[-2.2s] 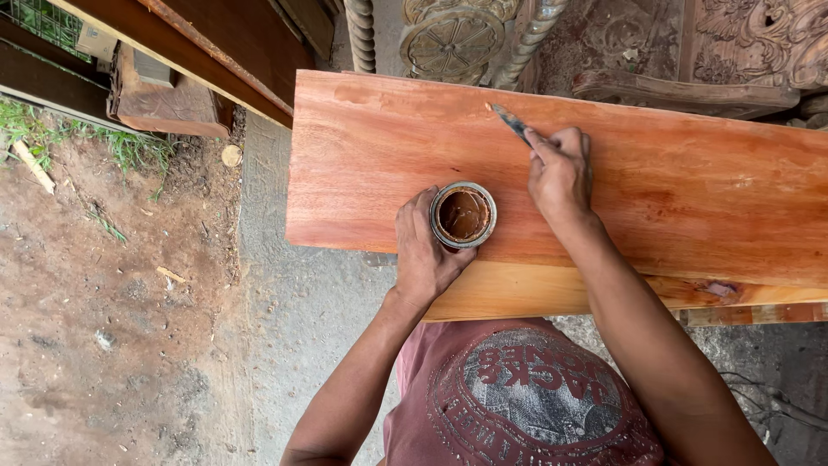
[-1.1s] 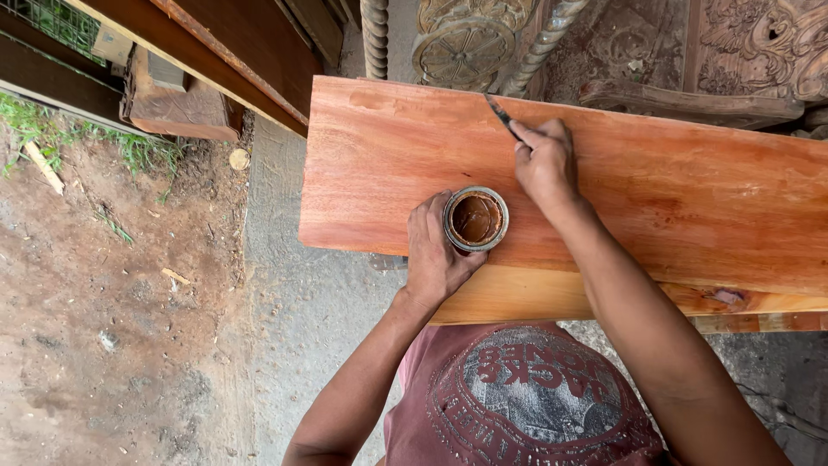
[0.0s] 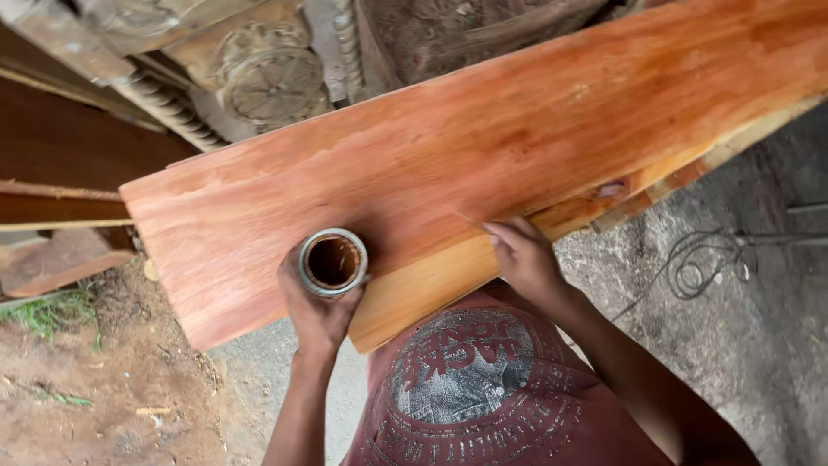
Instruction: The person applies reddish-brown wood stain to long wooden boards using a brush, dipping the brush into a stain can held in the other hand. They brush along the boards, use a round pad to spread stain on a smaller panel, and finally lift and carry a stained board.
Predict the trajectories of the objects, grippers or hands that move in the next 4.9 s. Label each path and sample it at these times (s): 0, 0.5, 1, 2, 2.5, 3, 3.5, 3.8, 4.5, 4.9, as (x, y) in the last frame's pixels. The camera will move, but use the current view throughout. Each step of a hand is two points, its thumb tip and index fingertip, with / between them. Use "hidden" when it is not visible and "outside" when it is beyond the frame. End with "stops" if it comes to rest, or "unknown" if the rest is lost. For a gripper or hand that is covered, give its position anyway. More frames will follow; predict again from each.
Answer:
small open metal can of reddish-brown stain: (333, 261) (361, 273) (466, 291) (442, 244) (533, 219) (623, 188) (640, 165) (583, 155) stops
thin blade-like stain brush with dark handle: (483, 228) (515, 234) (518, 170) (601, 221) (629, 223) (653, 181) (679, 152) (652, 93) (600, 95) (591, 88)
left hand: (366, 279)/(301, 245) (396, 290)/(332, 256) (501, 297)/(436, 284) (477, 266)/(417, 232) (557, 247)/(513, 203) (619, 213)/(615, 166) (633, 190)/(633, 142) (599, 174)/(559, 142) (601, 169)/(561, 140) (605, 168)/(558, 140)
right hand: (494, 239)/(487, 223) (524, 249)/(516, 236) (535, 189)/(525, 171) (621, 245)/(614, 227) (648, 239)/(639, 225) (685, 183)/(667, 172) (695, 145)/(698, 145) (677, 102)/(671, 95) (619, 110)/(610, 98) (600, 111)/(594, 100)

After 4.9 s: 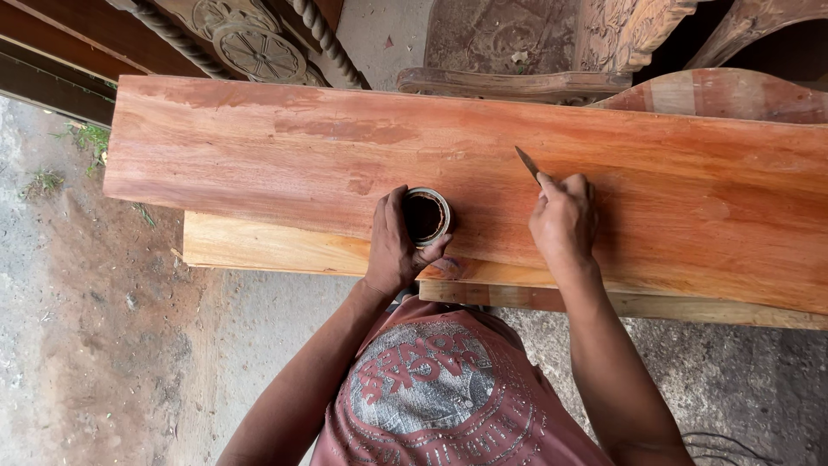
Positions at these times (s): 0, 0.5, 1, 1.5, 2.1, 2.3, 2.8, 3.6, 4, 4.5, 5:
small open metal can of reddish-brown stain: (424, 216) (424, 214) (424, 212) (417, 220) (411, 223) (401, 264) (411, 318) (552, 298) (700, 262) (692, 258) (690, 259)
thin blade-like stain brush with dark handle: (533, 170) (474, 163) (456, 161) (531, 230) (625, 327) (608, 331) (614, 385) (770, 350) outside (791, 178) (779, 174)
left hand: (449, 239)/(402, 187) (449, 237)/(401, 185) (448, 237)/(401, 182) (441, 251)/(398, 187) (431, 246)/(397, 192) (421, 287)/(385, 233) (430, 341)/(398, 284) (582, 332)/(526, 273) (708, 289)/(686, 227) (702, 278)/(677, 221) (704, 279)/(679, 223)
right hand: (533, 197)/(533, 184) (488, 186)/(482, 173) (471, 177)/(467, 177) (547, 256)/(539, 238) (631, 350)/(631, 336) (620, 351)/(620, 337) (622, 412)/(625, 395) (792, 375)/(787, 355) outside (800, 206)/(798, 194) (771, 213)/(780, 190)

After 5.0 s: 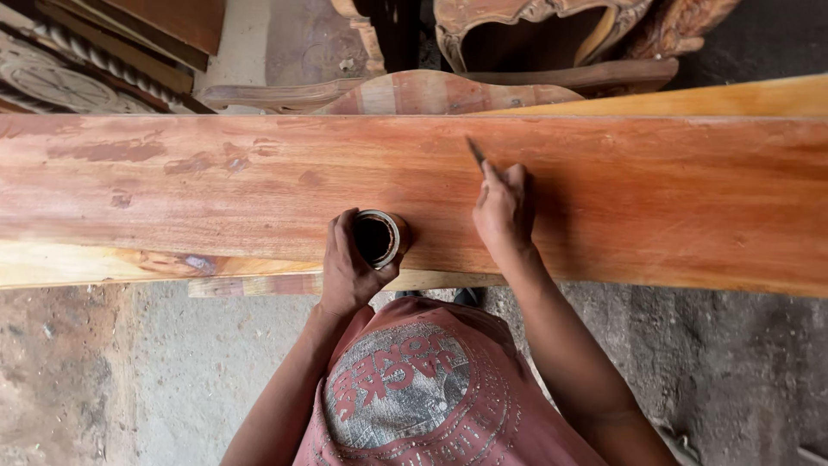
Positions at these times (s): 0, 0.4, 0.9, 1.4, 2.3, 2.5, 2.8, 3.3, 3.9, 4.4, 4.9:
small open metal can of reddish-brown stain: (375, 238) (372, 238) (369, 237) (367, 236) (447, 301) (443, 298) (476, 256) (539, 220) stops
thin blade-like stain brush with dark handle: (479, 157) (457, 200) (611, 185) (630, 159) (500, 276) (464, 310) (538, 288) (658, 176) (630, 163) (599, 174) (638, 141)
left hand: (397, 253)/(353, 208) (389, 259)/(350, 209) (390, 254)/(343, 210) (393, 252)/(339, 210) (441, 326)/(434, 268) (443, 325)/(428, 267) (485, 284)/(456, 221) (558, 253)/(518, 184) (563, 248)/(516, 189) stops
right hand: (482, 191)/(481, 171) (471, 209)/(466, 204) (613, 217)/(615, 199) (624, 176)/(625, 162) (465, 320)/(462, 300) (489, 317)/(486, 310) (574, 304)/(574, 297) (680, 197)/(676, 181) (649, 193)/(644, 175) (625, 192)/(616, 175) (638, 177)/(635, 160)

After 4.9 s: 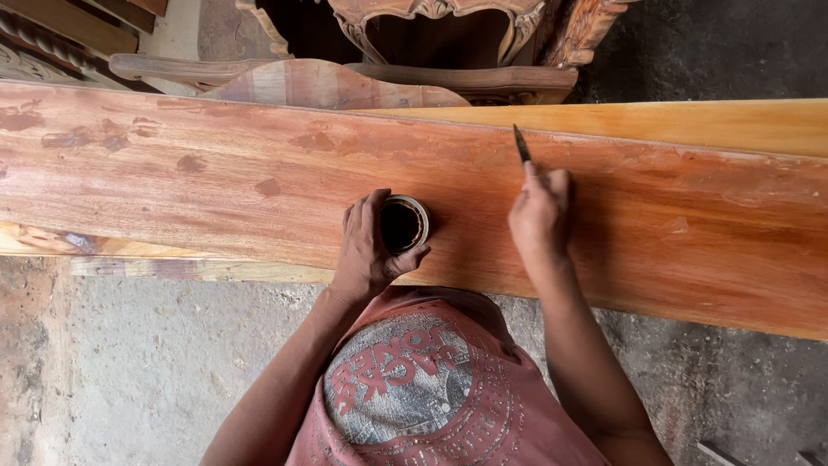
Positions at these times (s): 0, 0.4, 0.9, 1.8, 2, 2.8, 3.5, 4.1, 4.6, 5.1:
thin blade-like stain brush with dark handle: (523, 150) (498, 157) (531, 162) (509, 158) (532, 166) (511, 181) (497, 183) (630, 160) (621, 177) (537, 224)
right hand: (521, 186)/(519, 169) (514, 187)/(511, 171) (529, 205)/(526, 184) (520, 193)/(519, 172) (539, 198)/(533, 164) (535, 205)/(529, 188) (515, 212)/(505, 195) (625, 194)/(628, 172) (606, 213)/(616, 186) (560, 241)/(551, 219)

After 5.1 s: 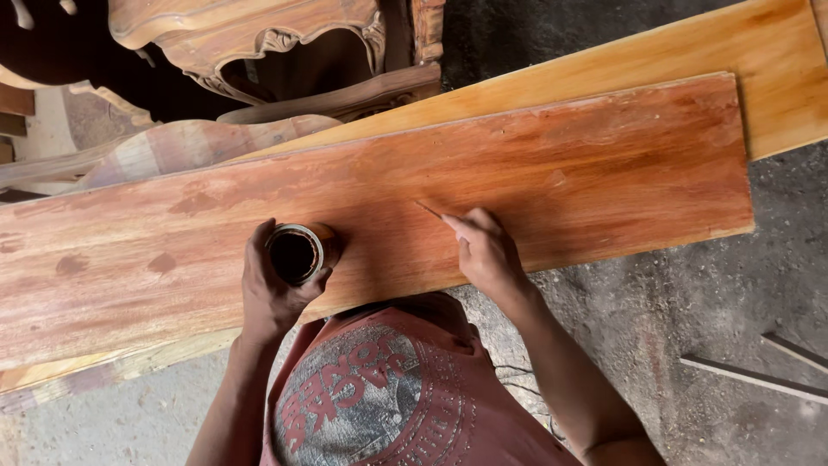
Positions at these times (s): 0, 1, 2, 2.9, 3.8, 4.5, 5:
small open metal can of reddish-brown stain: (298, 254) (292, 255) (293, 255) (293, 283) (326, 303) (329, 298) (304, 279)
thin blade-like stain brush with dark handle: (439, 215) (551, 137) (498, 147) (473, 282) (353, 306) (370, 335) (441, 300)
left hand: (331, 272)/(267, 223) (327, 272)/(260, 238) (326, 272)/(261, 239) (320, 309)/(267, 260) (334, 330)/(311, 279) (333, 327)/(307, 274) (316, 308)/(280, 253)
right hand: (465, 224)/(448, 207) (554, 162)/(555, 143) (507, 174)/(503, 155) (486, 313)/(485, 288) (361, 324)/(359, 306) (388, 350)/(390, 339) (455, 327)/(454, 308)

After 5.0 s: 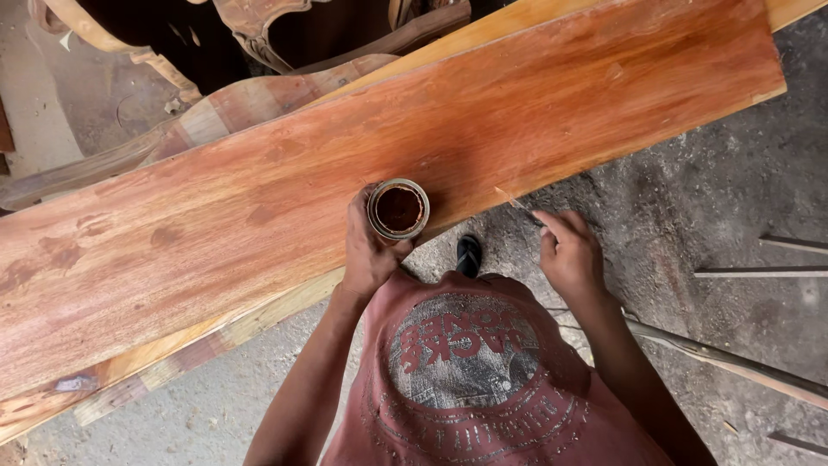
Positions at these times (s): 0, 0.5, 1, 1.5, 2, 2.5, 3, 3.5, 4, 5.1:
small open metal can of reddish-brown stain: (397, 210) (397, 208) (396, 208) (394, 210) (382, 217) (494, 161) (524, 148) (520, 149) (524, 148) (448, 103)
thin blade-like stain brush with dark handle: (524, 210) (501, 195) (490, 202) (496, 197) (589, 191) (715, 111) (663, 100) (658, 105) (637, 82) (546, 121)
left hand: (412, 237)/(371, 187) (412, 238)/(369, 187) (412, 238)/(369, 186) (408, 242)/(370, 189) (410, 238)/(353, 192) (515, 182)/(470, 131) (533, 174)/(512, 111) (531, 173)/(509, 114) (541, 167)/(506, 112) (472, 120)/(419, 79)
right hand: (544, 230)/(537, 214) (522, 221)/(513, 201) (510, 225)/(502, 207) (506, 224)/(495, 205) (600, 211)/(599, 199) (722, 136)/(724, 121) (682, 121)/(676, 104) (683, 123)/(676, 104) (651, 99)/(646, 83) (573, 132)/(566, 126)

